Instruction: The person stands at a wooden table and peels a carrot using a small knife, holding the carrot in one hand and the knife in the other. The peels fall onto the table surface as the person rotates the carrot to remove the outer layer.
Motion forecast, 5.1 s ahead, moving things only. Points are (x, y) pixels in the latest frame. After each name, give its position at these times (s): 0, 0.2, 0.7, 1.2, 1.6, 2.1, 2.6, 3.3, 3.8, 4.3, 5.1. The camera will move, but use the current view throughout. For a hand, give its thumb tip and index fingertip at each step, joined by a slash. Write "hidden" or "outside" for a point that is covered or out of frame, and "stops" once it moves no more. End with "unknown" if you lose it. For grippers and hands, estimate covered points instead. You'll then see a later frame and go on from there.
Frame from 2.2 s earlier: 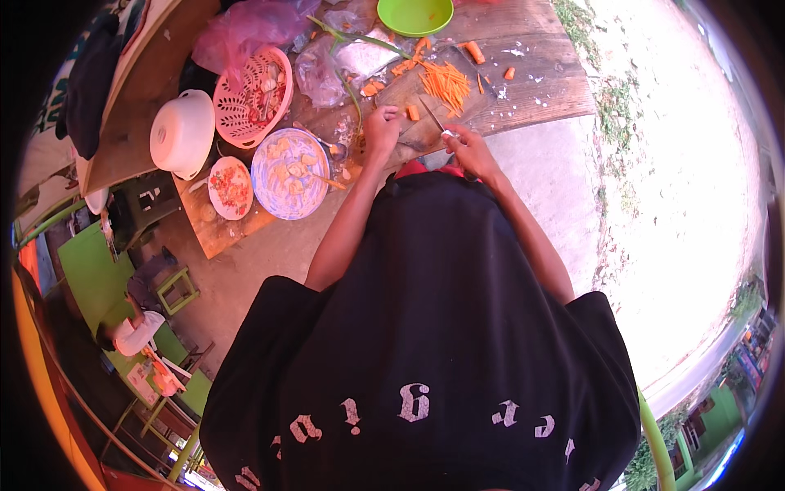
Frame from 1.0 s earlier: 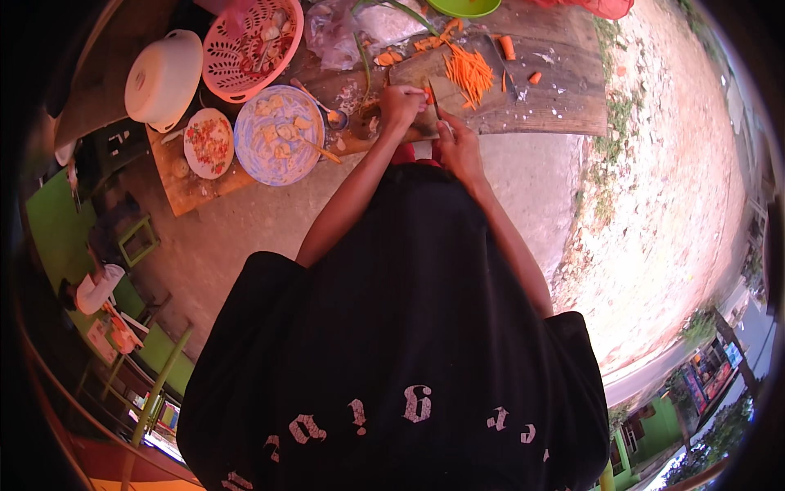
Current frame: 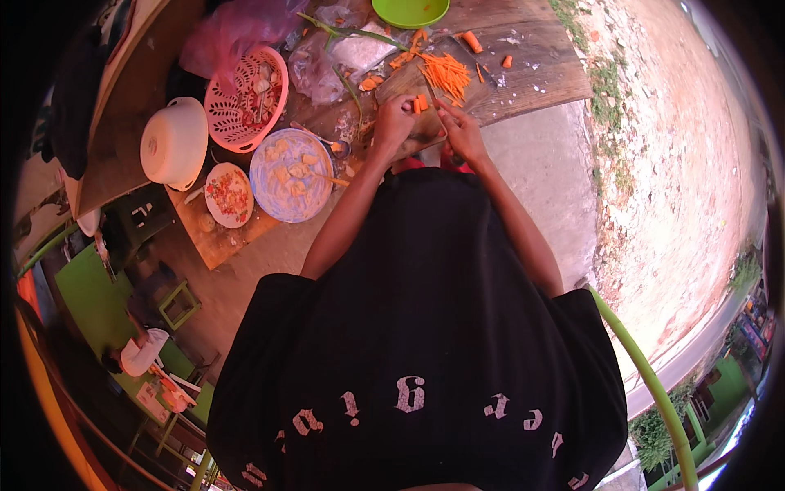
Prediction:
small knife: (434, 99) (434, 97) (418, 111) (421, 105) (417, 109) (426, 108) (426, 112) (428, 112) (420, 118) (417, 124) (413, 115)
short carrot piece: (417, 104) (418, 103) (402, 102) (402, 104) (405, 108) (413, 110) (402, 111) (400, 108) (404, 117) hidden hidden
left hand: (416, 114)/(413, 99) (418, 112)/(412, 98) (408, 110)/(399, 95) (407, 109)/(397, 100) (407, 112)/(403, 104) (411, 116)/(405, 107) (404, 114)/(398, 110) (406, 107)/(401, 109) stops
right hand: (440, 113)/(435, 100) (441, 113)/(436, 100) (429, 123)/(422, 111) (429, 120)/(425, 110) (427, 125)/(423, 116) (434, 124)/(431, 116) (436, 127)/(434, 120) (434, 128)/(433, 120) (427, 131)/(425, 121) (425, 136)/(422, 128) (422, 131)/(421, 121)

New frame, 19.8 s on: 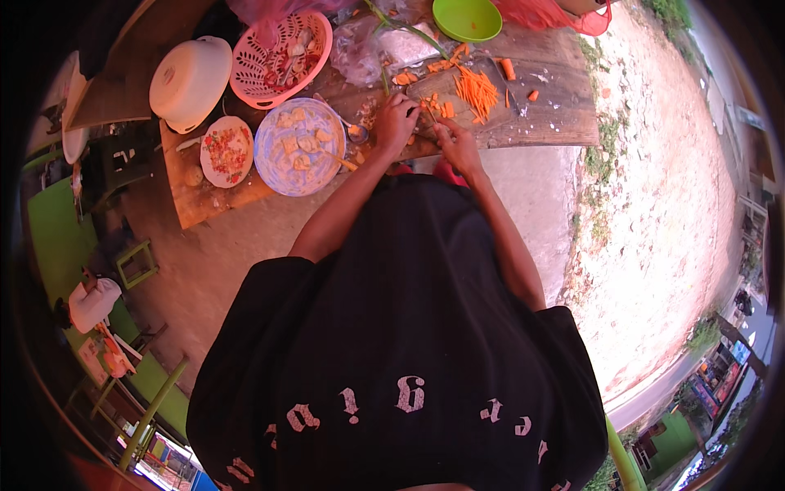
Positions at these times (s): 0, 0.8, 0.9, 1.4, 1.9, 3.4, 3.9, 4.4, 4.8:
left hand: (420, 110)/(417, 107) (422, 113)/(421, 109) (422, 113)/(421, 109) (423, 112)/(422, 109) (421, 112)/(421, 111) (429, 97)/(425, 95) stops

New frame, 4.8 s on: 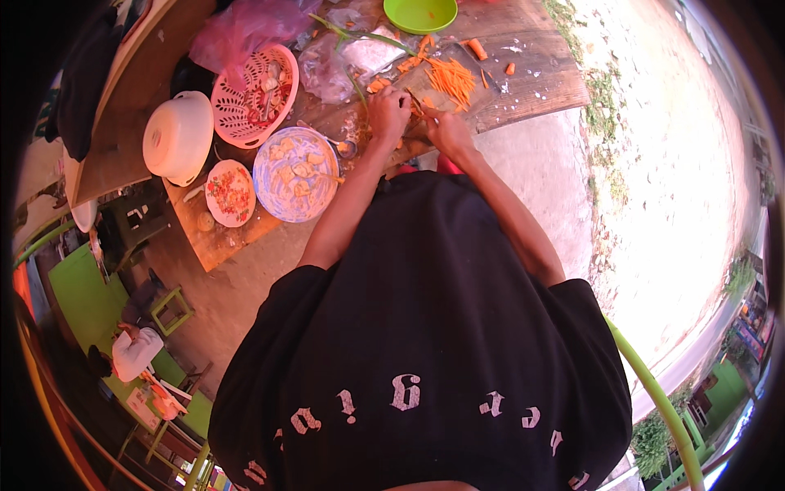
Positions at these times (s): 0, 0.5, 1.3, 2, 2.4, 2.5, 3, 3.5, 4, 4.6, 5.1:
left hand: (408, 98)/(407, 98) (406, 100)/(406, 96) (412, 109)/(408, 103) (407, 105)/(403, 102) (409, 106)/(404, 105) (409, 106)/(405, 105) (406, 105)/(405, 106) (405, 107)/(402, 104) (407, 107)/(404, 107) (408, 105)/(406, 106) (410, 120)/(403, 115)

